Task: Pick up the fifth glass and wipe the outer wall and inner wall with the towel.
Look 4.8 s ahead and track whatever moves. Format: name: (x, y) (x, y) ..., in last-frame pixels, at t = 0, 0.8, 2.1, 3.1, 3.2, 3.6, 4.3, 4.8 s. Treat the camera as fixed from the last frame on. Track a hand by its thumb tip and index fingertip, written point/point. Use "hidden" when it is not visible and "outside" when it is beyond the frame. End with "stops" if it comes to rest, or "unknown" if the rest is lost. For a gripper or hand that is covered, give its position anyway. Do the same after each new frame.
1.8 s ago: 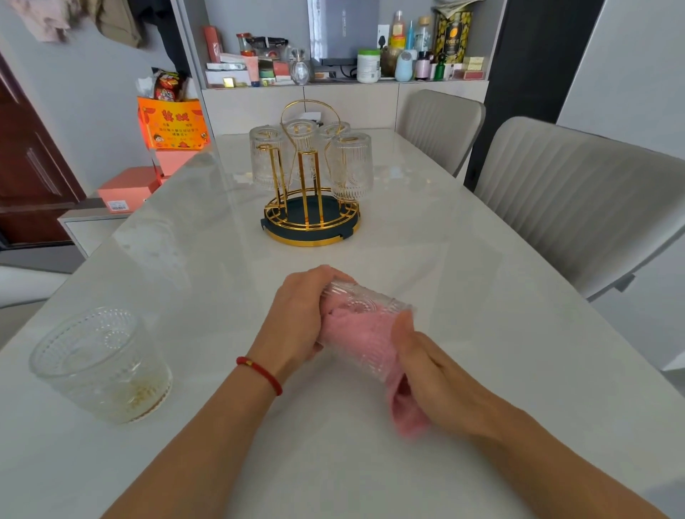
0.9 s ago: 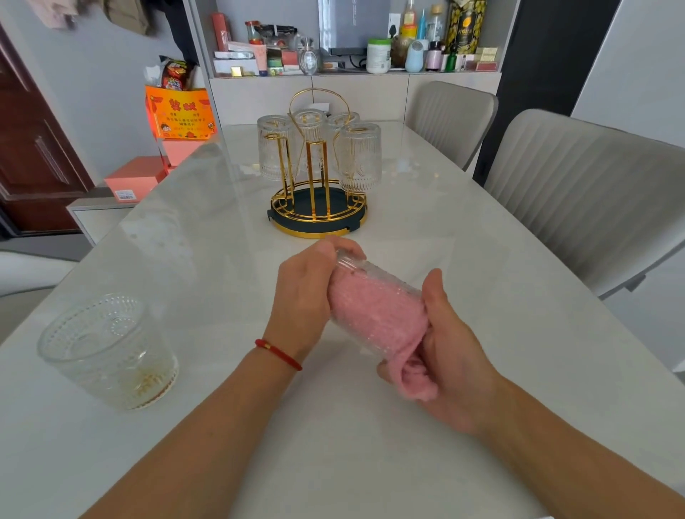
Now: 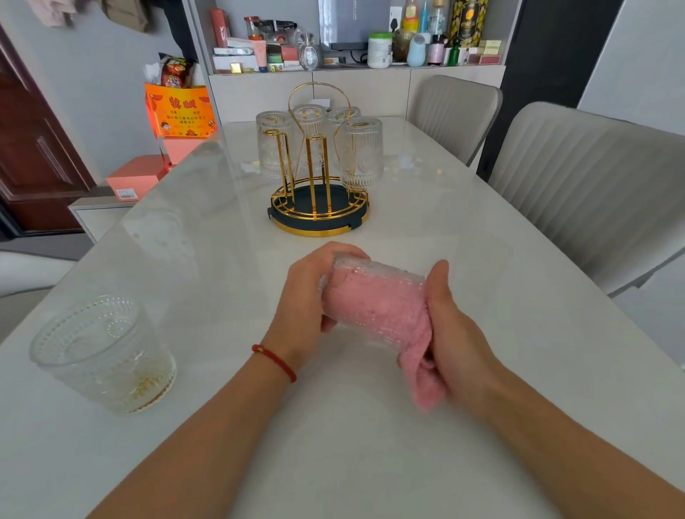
clear embossed drinking glass: (374, 300) (351, 284) (359, 294) (357, 288) (361, 288) (348, 297) (339, 289) (319, 270)
pink towel: (393, 317) (365, 295) (372, 317) (370, 306) (376, 306) (354, 310) (364, 313) (392, 282)
left hand: (329, 255)/(364, 265) (322, 243)/(331, 281) (317, 228)/(341, 250) (319, 236)/(328, 267) (318, 232)/(337, 253) (325, 248)/(333, 273) (299, 239)/(322, 253) (287, 235)/(307, 249)
right hand: (431, 253)/(395, 335) (363, 260)/(373, 335) (406, 248)/(330, 292) (398, 249)/(342, 287) (406, 247)/(349, 290) (321, 361)/(349, 341) (367, 273)/(333, 311) (423, 235)/(379, 268)

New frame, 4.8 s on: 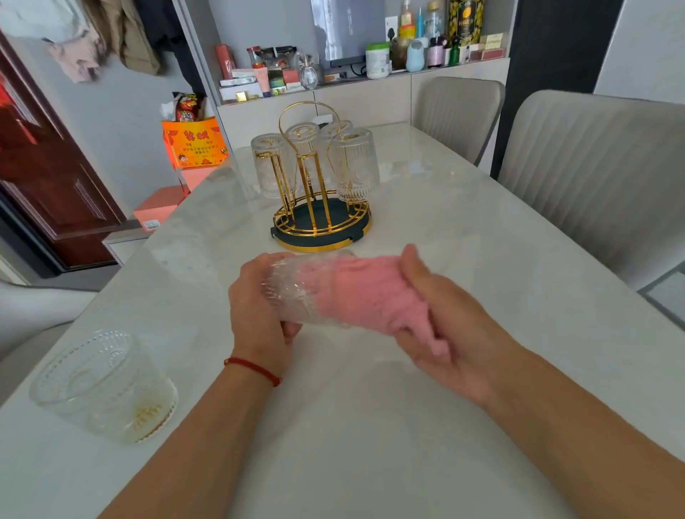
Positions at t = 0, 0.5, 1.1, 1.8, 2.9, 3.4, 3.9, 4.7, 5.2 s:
clear embossed drinking glass: (310, 289) (307, 282) (314, 290) (335, 315) (339, 291) (341, 290) (345, 292) (350, 312) (353, 311)
pink towel: (380, 297) (400, 259) (366, 295) (389, 305) (395, 307) (399, 308) (400, 312) (405, 307) (408, 305)
left hand: (276, 256)/(297, 268) (278, 269)/(303, 282) (283, 266)/(305, 287) (313, 280)/(323, 317) (307, 263)/(333, 293) (304, 259)/(328, 302) (304, 260)/(335, 305) (320, 279)/(317, 319) (320, 278)/(319, 319)
right hand: (407, 245)/(366, 283) (438, 221)/(385, 225) (355, 291)/(347, 238) (366, 292)/(391, 321) (372, 282)/(390, 317) (378, 279)/(398, 321) (377, 280)/(386, 310) (372, 297)/(391, 301) (379, 292)/(394, 303)

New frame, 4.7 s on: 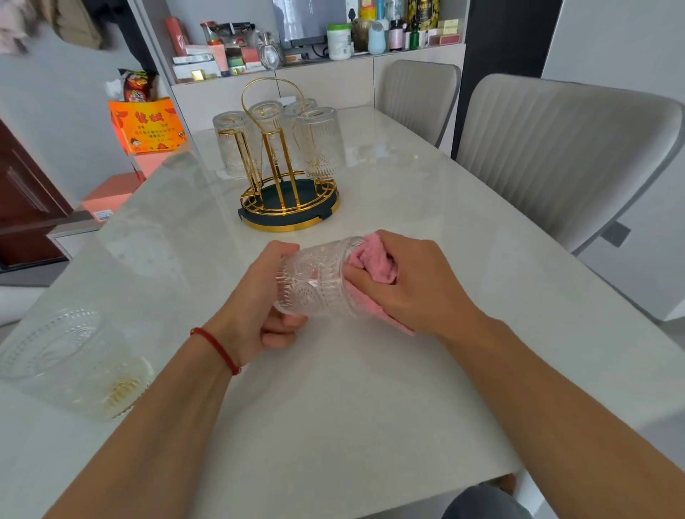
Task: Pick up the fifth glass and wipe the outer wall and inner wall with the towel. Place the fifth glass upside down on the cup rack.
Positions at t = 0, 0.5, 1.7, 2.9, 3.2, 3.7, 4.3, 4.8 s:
clear embossed drinking glass: (323, 279) (326, 278) (319, 270) (322, 281) (330, 246) (299, 238) (292, 253) (241, 132)
pink towel: (374, 271) (377, 268) (371, 275) (375, 269) (385, 269) (358, 237) (334, 230) (391, 247)
left hand: (293, 251)/(292, 287) (292, 250)/(294, 287) (288, 240)/(290, 277) (301, 248)/(292, 291) (298, 226)/(301, 250) (332, 262)/(290, 213) (345, 270)/(316, 225) (256, 111)/(225, 104)
right hand: (343, 263)/(361, 266) (350, 257)/(364, 269) (345, 262)/(359, 280) (350, 257)/(360, 243) (365, 242)/(365, 251) (354, 229)/(333, 208) (319, 247)/(298, 228) (412, 203)/(376, 213)

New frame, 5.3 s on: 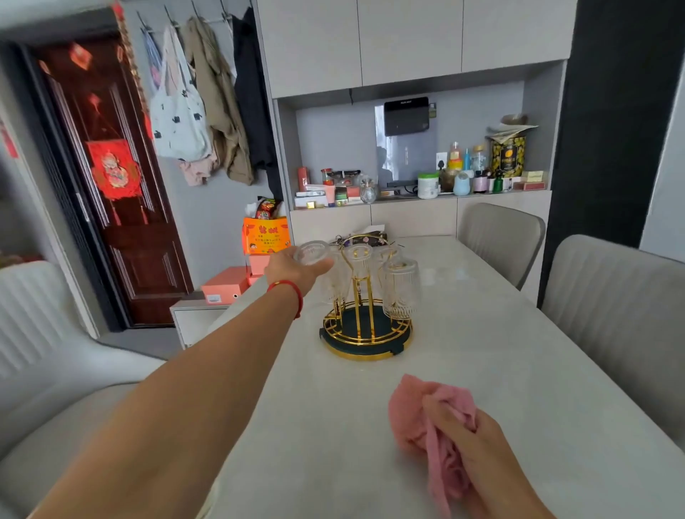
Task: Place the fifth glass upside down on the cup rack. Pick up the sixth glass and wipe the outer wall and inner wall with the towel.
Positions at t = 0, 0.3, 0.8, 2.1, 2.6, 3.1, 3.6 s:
clear embossed drinking glass: (320, 272) (331, 292) (326, 297) stops
clear embossed drinking glass: (166, 473) (166, 473) (166, 473) (385, 384) (404, 385) (399, 387) (405, 390)
pink towel: (431, 424) (431, 427) (382, 454) (411, 399) (429, 409) (421, 407) (435, 407)
left hand: (332, 256)/(300, 249) (343, 280)/(316, 259) (183, 483)/(204, 381) (408, 422)/(365, 346) (393, 394)/(387, 384) (384, 399)/(382, 407) (396, 398)/(389, 394)
right hand: (421, 409)/(417, 399) (407, 423)/(419, 404) (348, 443)/(375, 464) (413, 348)/(405, 335) (434, 359)/(405, 365) (449, 363)/(403, 367) (464, 361)/(407, 381)

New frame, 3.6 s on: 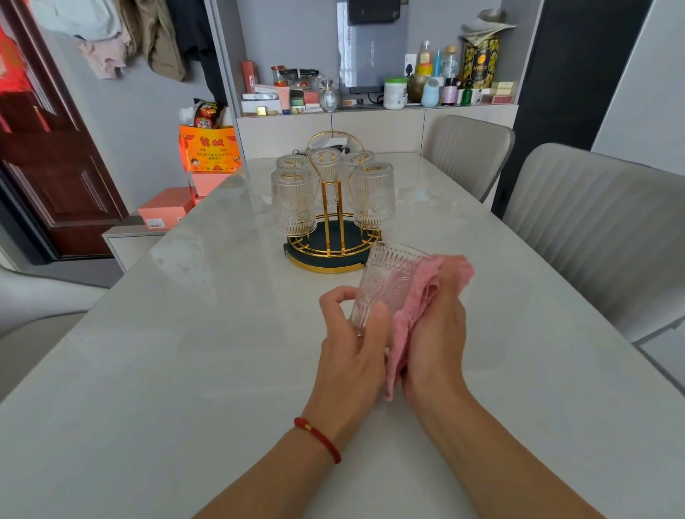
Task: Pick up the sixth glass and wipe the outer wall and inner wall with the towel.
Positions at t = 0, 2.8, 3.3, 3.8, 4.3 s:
clear embossed drinking glass: (390, 290) (394, 299) (392, 299) (397, 301) (400, 300)
pink towel: (418, 305) hidden (436, 321) stops
left hand: (382, 297)/(370, 296) (385, 302)/(379, 365) (384, 301)/(393, 374) (381, 301)/(387, 362) (388, 307)/(386, 370)

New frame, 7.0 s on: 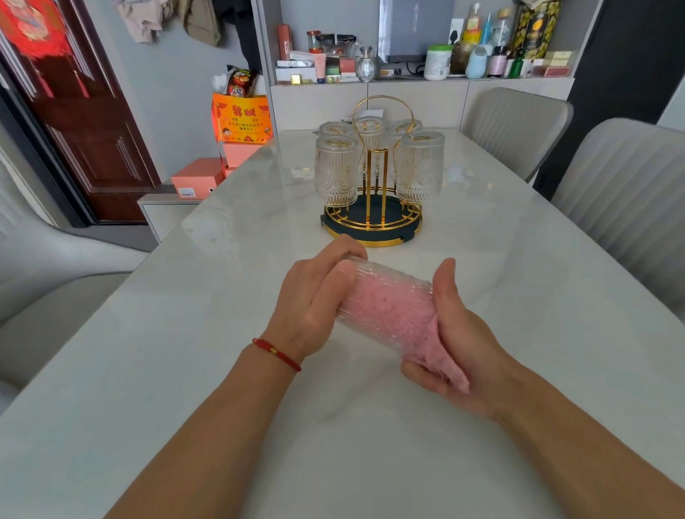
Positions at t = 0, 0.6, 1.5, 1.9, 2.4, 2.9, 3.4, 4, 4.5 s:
pink towel: (401, 319) (396, 321) (404, 318) (393, 332) (386, 318) (404, 319) (397, 324) (401, 325) (394, 334)
left hand: (349, 256)/(369, 267) (338, 239)/(369, 261) (337, 245)/(378, 251) (344, 251)/(374, 270) (358, 250)/(381, 284) (354, 257)/(382, 260) (341, 250)/(372, 253) (341, 248)/(372, 246) (348, 252)/(368, 275)
right hand: (439, 254)/(381, 334) (440, 261)/(373, 325) (447, 255)/(390, 316) (427, 283)/(395, 368) (399, 305)/(384, 389) (442, 260)/(379, 327) (436, 272)/(360, 308) (437, 271)/(358, 293) (419, 292)/(352, 328)

